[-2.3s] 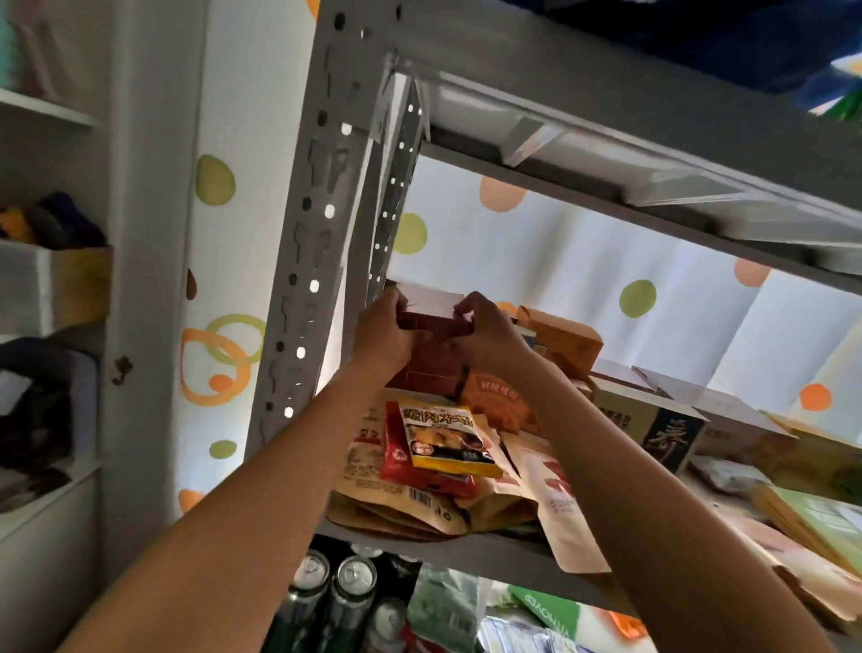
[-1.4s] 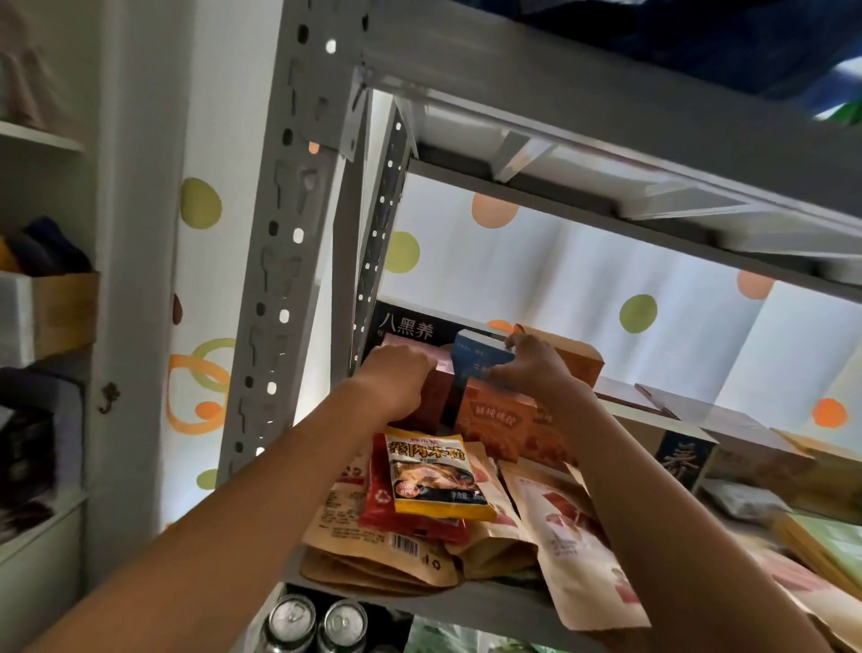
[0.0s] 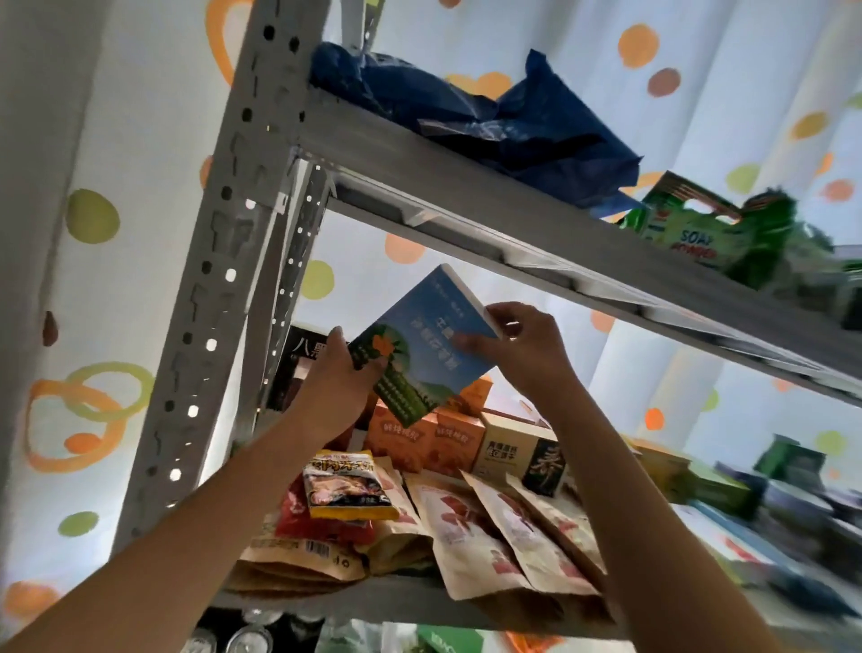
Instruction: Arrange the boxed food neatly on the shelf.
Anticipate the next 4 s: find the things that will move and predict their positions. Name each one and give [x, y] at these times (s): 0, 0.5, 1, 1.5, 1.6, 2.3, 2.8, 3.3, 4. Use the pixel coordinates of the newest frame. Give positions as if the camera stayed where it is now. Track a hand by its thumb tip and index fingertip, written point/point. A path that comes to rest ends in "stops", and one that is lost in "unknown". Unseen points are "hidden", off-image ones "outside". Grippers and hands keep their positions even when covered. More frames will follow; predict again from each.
blue and green box: [424, 343] [520, 394] [774, 625] outside outside outside outside outside outside
left hand: [379, 354]/[356, 346] [464, 388]/[430, 348] [713, 643]/[690, 567] outside outside outside outside outside outside
right hand: [456, 334]/[474, 318] [577, 397]/[587, 378] outside/[835, 599] outside outside outside outside outside outside

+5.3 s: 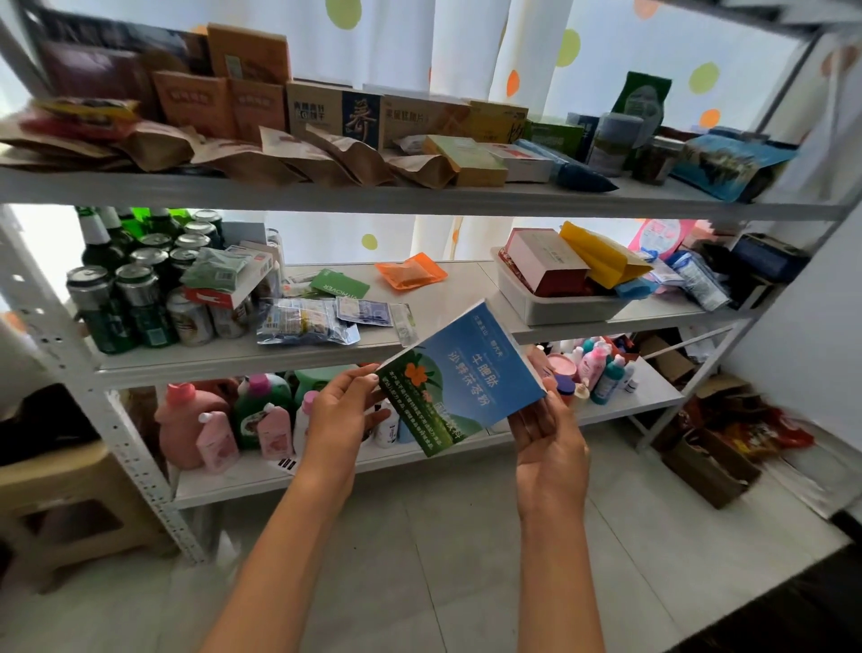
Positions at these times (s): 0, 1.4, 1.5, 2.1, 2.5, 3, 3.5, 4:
blue and green box: [459, 378] [324, 240] [300, 192] outside outside [166, 7] [168, 14] [172, 18]
left hand: [369, 377]/[381, 369] [256, 256]/[257, 223] [238, 207]/[242, 177] outside outside outside [138, 59]/[119, 55] [127, 54]/[105, 54]
right hand: [545, 394]/[541, 380] [361, 214]/[386, 192] [335, 159]/[359, 138] outside outside outside outside outside

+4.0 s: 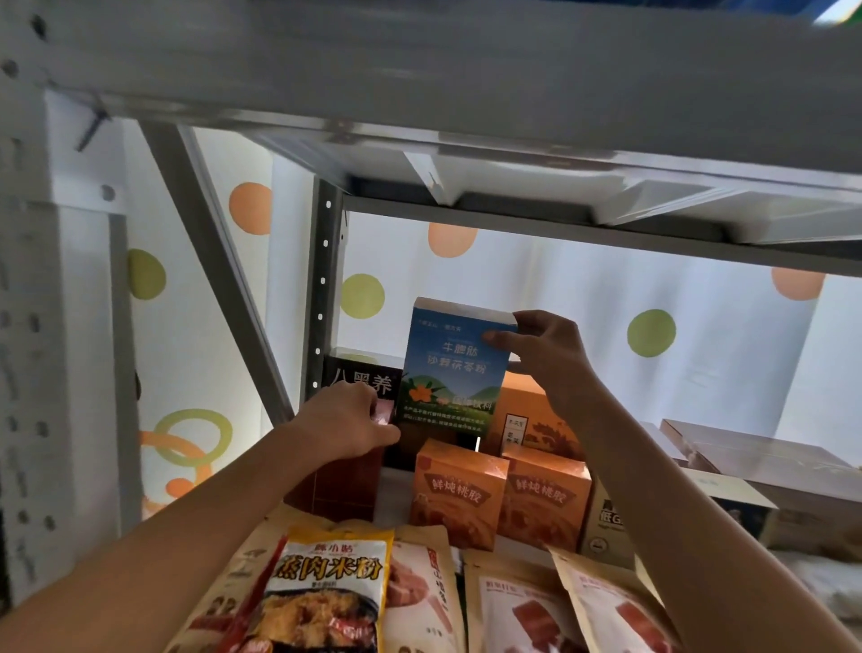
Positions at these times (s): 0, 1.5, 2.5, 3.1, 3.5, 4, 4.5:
dark red box: [342, 464] [338, 445] stops
blue and green box: [455, 368] [435, 431] stops
small orange box: [458, 494] [456, 492] outside hidden hidden hidden hidden
left hand: [397, 428]/[372, 426] [412, 443]/[410, 404] outside unknown
right hand: [487, 334]/[501, 325] [456, 471]/[453, 454] outside unknown

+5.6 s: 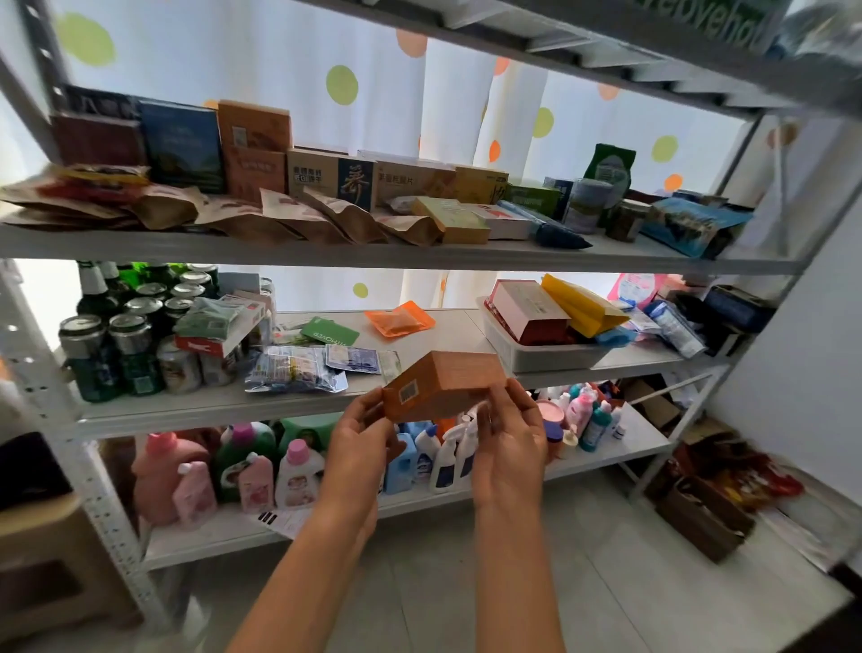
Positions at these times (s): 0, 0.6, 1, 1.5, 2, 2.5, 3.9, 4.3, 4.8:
small orange box: [443, 385] [440, 387] [438, 391] [418, 396] [386, 360] [297, 249] [175, 159] stops
left hand: [389, 425]/[394, 389] [392, 408]/[398, 393] [383, 408]/[383, 405] [365, 399]/[363, 393] [338, 359]/[324, 341] [239, 246]/[237, 232] [119, 129]/[123, 127] [159, 136]/[131, 126] [153, 142]/[131, 123]
right hand: [492, 383]/[499, 375] [496, 391]/[496, 369] [499, 386]/[491, 371] [472, 395]/[475, 372] [438, 357]/[443, 332] [307, 251]/[344, 206] [180, 139]/[185, 139] [195, 140]/[192, 143] [243, 157]/[239, 152]

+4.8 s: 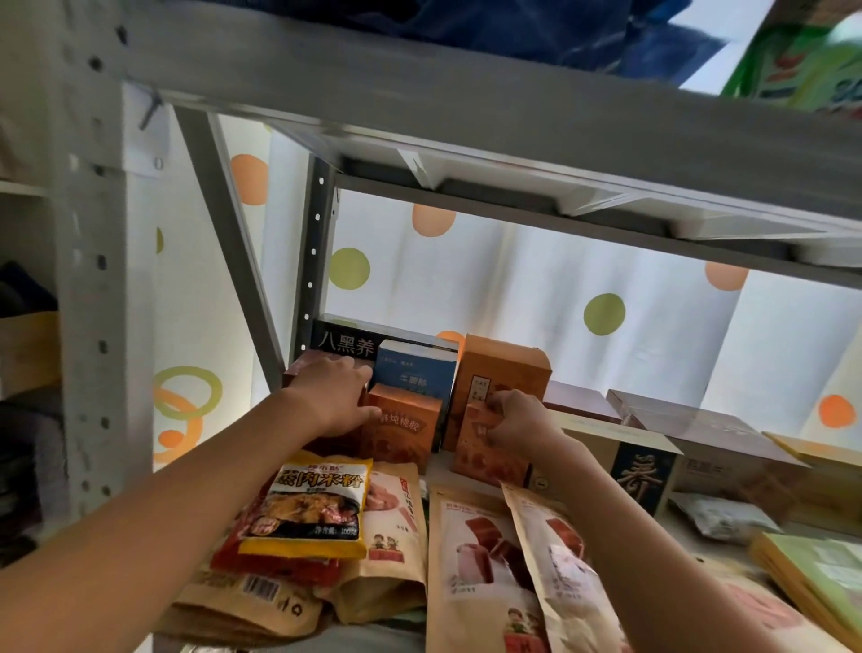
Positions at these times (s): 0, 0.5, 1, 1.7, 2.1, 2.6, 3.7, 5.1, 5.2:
small orange box: [492, 446] [489, 425] [462, 411] outside outside outside hidden hidden hidden
left hand: [384, 411]/[366, 377] [378, 414]/[365, 363] [457, 426]/[451, 377] outside outside unknown
right hand: [484, 427]/[479, 416] [500, 408]/[492, 390] [461, 395]/[480, 370] outside/[751, 649] outside unknown

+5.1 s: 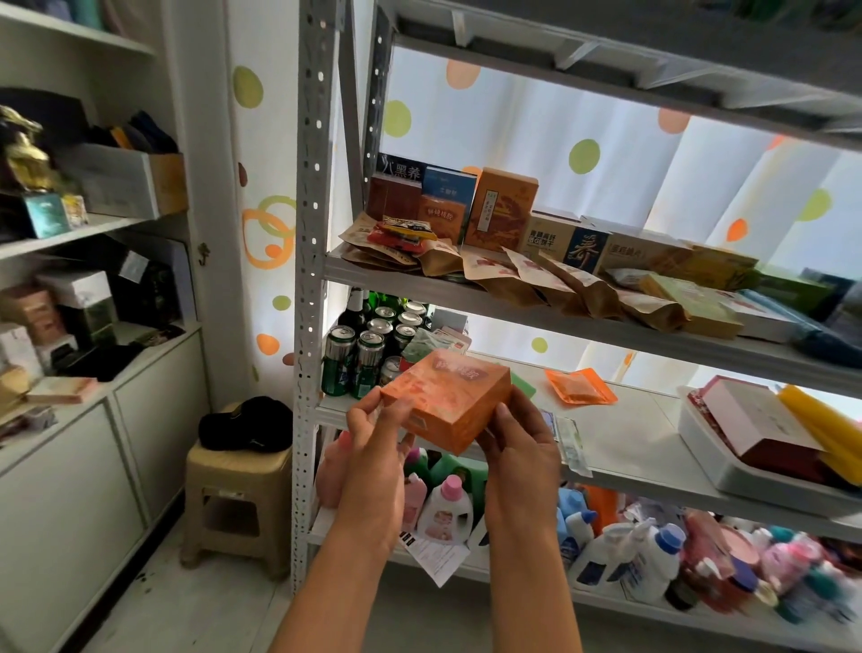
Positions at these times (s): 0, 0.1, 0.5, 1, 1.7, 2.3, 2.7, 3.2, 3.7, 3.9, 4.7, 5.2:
small orange box: [446, 397] [444, 396] [452, 379] [438, 377] [509, 340] [544, 207] [537, 190] [498, 212] [486, 224] [486, 225] [491, 224] [547, 216]
cream box with navy stripe: [563, 242] [563, 242] [563, 242] [563, 242] [563, 242] [563, 242] [563, 242] [563, 242] [563, 242] [563, 242] [560, 243] [593, 185]
left hand: [420, 394]/[395, 385] [416, 400]/[391, 383] [425, 412]/[389, 365] [413, 399]/[383, 366] [448, 371]/[454, 352] [500, 215]/[502, 219] [497, 186]/[493, 184] [468, 200]/[465, 197] [479, 212]/[474, 204] [480, 209]/[478, 206] [480, 213]/[481, 201] [580, 202]/[556, 170]
right hand: [501, 408]/[503, 383] [498, 409]/[501, 383] [522, 384]/[499, 377] [496, 396]/[492, 380] [536, 357]/[562, 339] [558, 214]/[571, 203] [539, 187]/[551, 179] [506, 204]/[511, 201] [495, 216]/[500, 215] [514, 203]/[517, 199] [566, 248]/[571, 220] [610, 203]/[622, 167]

